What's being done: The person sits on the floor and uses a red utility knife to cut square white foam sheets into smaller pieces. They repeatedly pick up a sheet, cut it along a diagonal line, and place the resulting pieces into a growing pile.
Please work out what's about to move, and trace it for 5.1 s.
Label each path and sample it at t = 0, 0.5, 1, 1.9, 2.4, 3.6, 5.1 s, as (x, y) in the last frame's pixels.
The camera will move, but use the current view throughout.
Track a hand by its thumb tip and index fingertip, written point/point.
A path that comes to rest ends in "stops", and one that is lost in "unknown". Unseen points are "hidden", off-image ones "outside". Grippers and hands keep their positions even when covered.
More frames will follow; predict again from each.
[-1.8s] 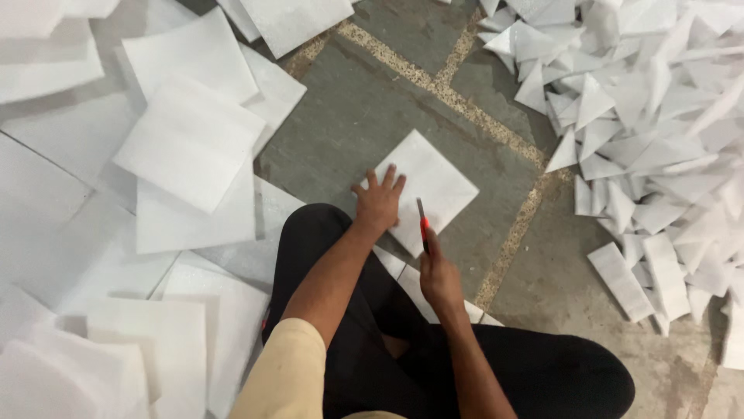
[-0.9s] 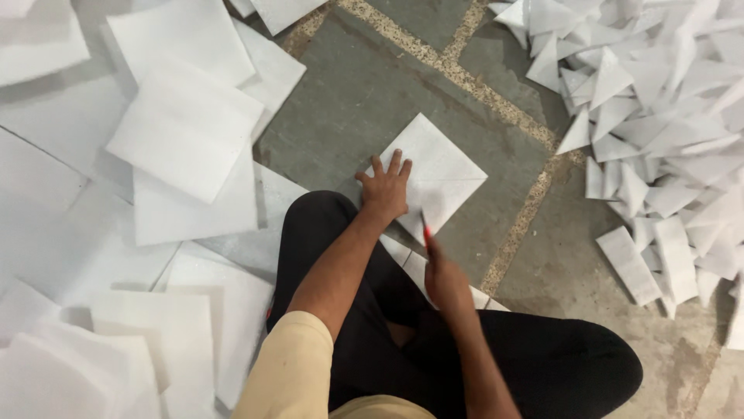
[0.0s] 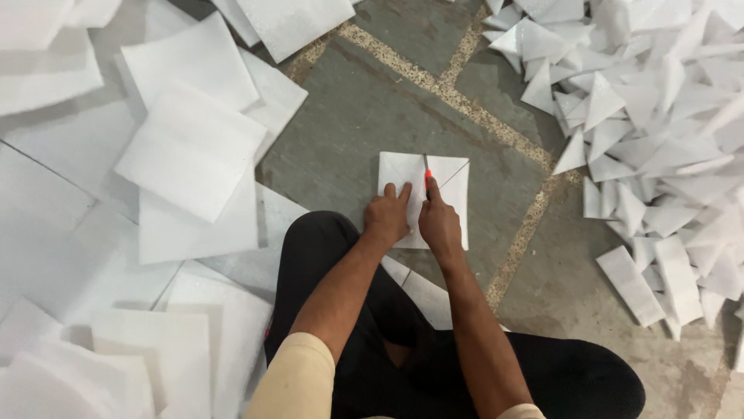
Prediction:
red utility knife: (428, 177) (429, 288) (433, 212) (435, 286) (493, 230) (463, 269) (609, 332)
square white foam sheet: (423, 201) (426, 198) (424, 197) (429, 195) (450, 213) (433, 243) hidden
left hand: (410, 230)/(407, 183) (409, 222)/(405, 191) (414, 224)/(414, 180) (415, 218)/(416, 182) (428, 193)/(413, 166) (426, 218)/(424, 201) outside
right hand: (426, 202)/(432, 175) (432, 320)/(435, 289) (431, 240)/(439, 213) (439, 320)/(447, 292) (475, 241)/(478, 244) (444, 277)/(455, 265) (594, 320)/(596, 308)

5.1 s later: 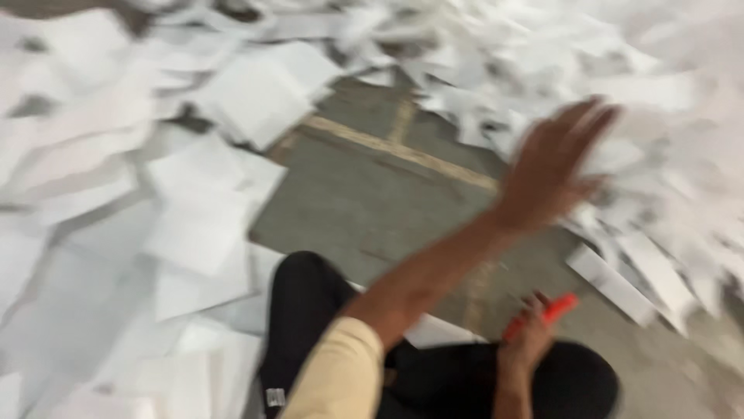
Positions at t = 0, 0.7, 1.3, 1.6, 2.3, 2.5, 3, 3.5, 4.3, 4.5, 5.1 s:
red utility knife: (556, 310) (487, 279) (466, 266) (452, 265) (378, 205) (372, 194) (391, 267) (395, 269) (382, 219) (397, 290) (384, 224)
square white foam sheet: (198, 230) (180, 223) (285, 142) (385, 213) (385, 234) stops
left hand: (597, 183)/(611, 121) (224, 261)/(172, 234) (271, 182)/(256, 167) (350, 209)/(327, 188) (369, 253)/(368, 218) (369, 259)/(368, 223) (368, 260)/(365, 214) (371, 251)/(368, 227) (377, 262)/(368, 221) stops
right hand: (537, 301)/(539, 292) (466, 281)/(467, 276) (452, 283)/(460, 267) (446, 287)/(449, 269) (384, 232)/(383, 208) (377, 216)/(376, 194) (399, 291)/(396, 268) (400, 296)/(403, 271) (387, 236)/(384, 217) (406, 320)/(407, 293) (388, 245)/(389, 221)

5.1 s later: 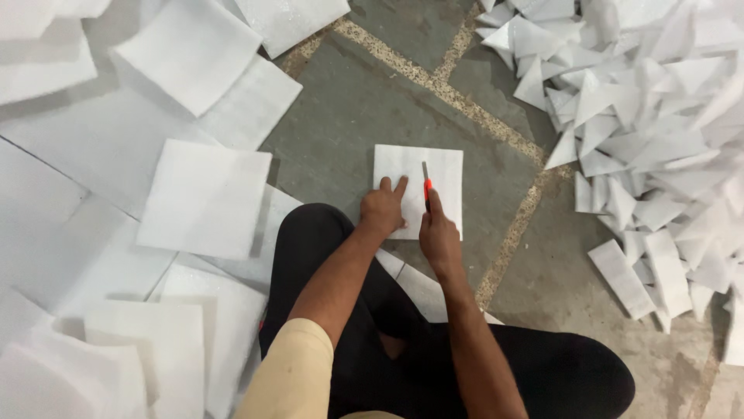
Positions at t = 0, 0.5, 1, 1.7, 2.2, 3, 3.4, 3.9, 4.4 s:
red utility knife: (428, 189) (425, 206) (432, 274) (420, 162) (428, 270) (493, 225) (484, 229) (455, 253) (461, 229)
square white foam sheet: (418, 193) (418, 192) (420, 192) (417, 185) (420, 188) (444, 224) (452, 219) (432, 230) (439, 238)
left hand: (406, 228)/(402, 176) (405, 224)/(404, 175) (404, 210)/(398, 196) (406, 211)/(407, 169) (411, 214)/(408, 172) (434, 207)/(425, 190) (444, 215)/(447, 197) (430, 211)/(425, 185) (434, 256)/(431, 223)
right hand: (427, 214)/(433, 187) (428, 230)/(430, 206) (434, 305)/(441, 274) (420, 189)/(424, 162) (433, 299)/(435, 273) (474, 234)/(470, 229) (460, 233)/(464, 226) (440, 261)/(453, 251) (440, 246)/(454, 238)

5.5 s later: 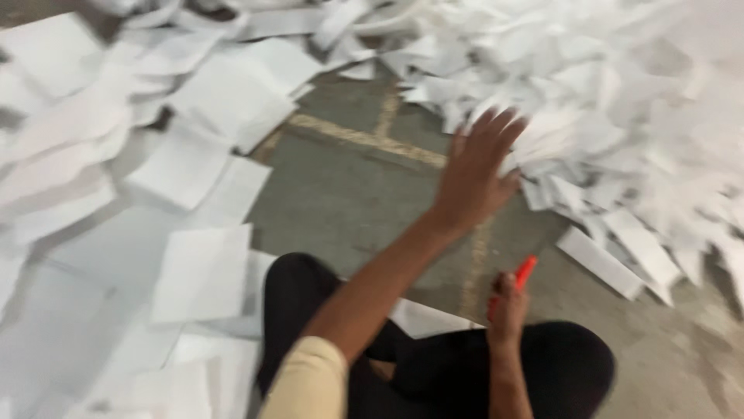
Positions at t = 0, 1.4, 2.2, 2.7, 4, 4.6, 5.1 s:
red utility knife: (524, 274) (413, 261) (367, 186) (403, 296) (385, 239) (387, 231) (376, 200)
square white foam sheet: (202, 274) (370, 221) (370, 223) (374, 223) (367, 218) (374, 217) (373, 215)
left hand: (511, 182)/(514, 131) (364, 255)/(356, 219) (362, 239)/(363, 213) (370, 260)/(366, 214) (369, 248)/(359, 209) (378, 252)/(364, 211) (376, 251)/(363, 210)
right hand: (509, 277)/(500, 279) (414, 286)/(423, 256) (371, 206)/(369, 183) (412, 323)/(409, 295) (392, 259)/(390, 235) (391, 255)/(393, 230) (383, 221)/(381, 200)

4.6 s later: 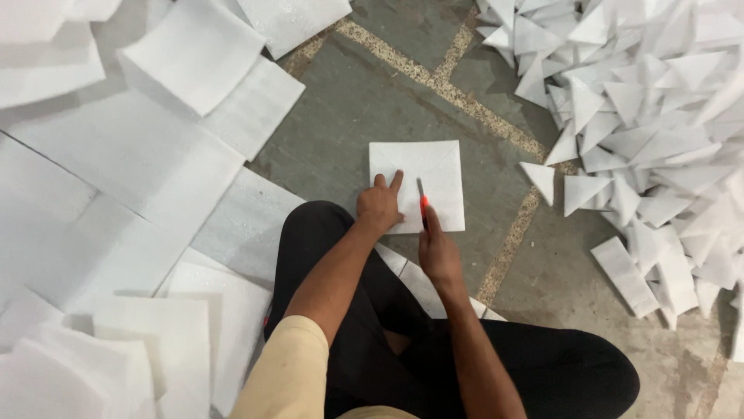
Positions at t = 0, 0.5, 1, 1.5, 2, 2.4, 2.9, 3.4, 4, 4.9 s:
red utility knife: (424, 205) (417, 164) (425, 273) (419, 182) (417, 176) (443, 264) (490, 216) (479, 223) (461, 259) (527, 266)
square white foam sheet: (416, 187) (416, 186) (417, 176) (411, 184) (412, 184) (419, 185) (441, 213) (447, 217) (430, 241) (434, 229)
left hand: (404, 221)/(397, 171) (401, 219)/(397, 170) (403, 216)/(397, 177) (399, 210)/(399, 168) (397, 208)/(400, 168) (400, 204)/(409, 173) (425, 202)/(415, 176) (442, 214)/(445, 194) (425, 212)/(420, 193) (434, 220)/(415, 191)
right hand: (424, 232)/(431, 204) (419, 190)/(423, 165) (429, 304)/(433, 271) (419, 210)/(425, 183) (419, 199)/(422, 176) (440, 290)/(449, 271) (472, 228)/(470, 225) (459, 229)/(459, 221) (439, 266)/(451, 255) (506, 274)/(524, 275)

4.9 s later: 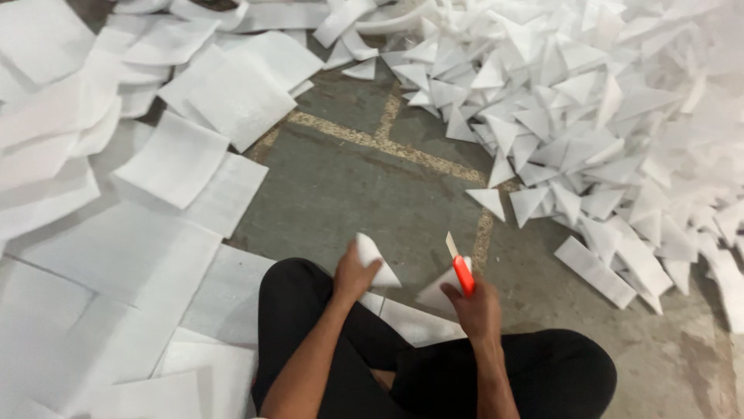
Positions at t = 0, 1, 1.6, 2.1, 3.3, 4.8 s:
red utility knife: (463, 274) (426, 296) (408, 297) (396, 297) (376, 239) (378, 285)
square white foam sheet: (236, 97) (236, 97) (229, 88) (228, 118) (286, 161) (346, 248)
square white foam sheet: (285, 58) (285, 58) (285, 58) (285, 58) (239, 87) (224, 222)
left hand: (378, 256)/(358, 235) (585, 146)/(575, 75) (256, 102)/(233, 67) (239, 99)/(210, 68) (213, 112)/(181, 91) (253, 254)/(228, 233)
right hand: (447, 286)/(464, 283) (414, 291)/(426, 287) (390, 288)/(402, 284) (368, 274)/(378, 271) (362, 248)/(372, 242) (391, 270)/(383, 259)

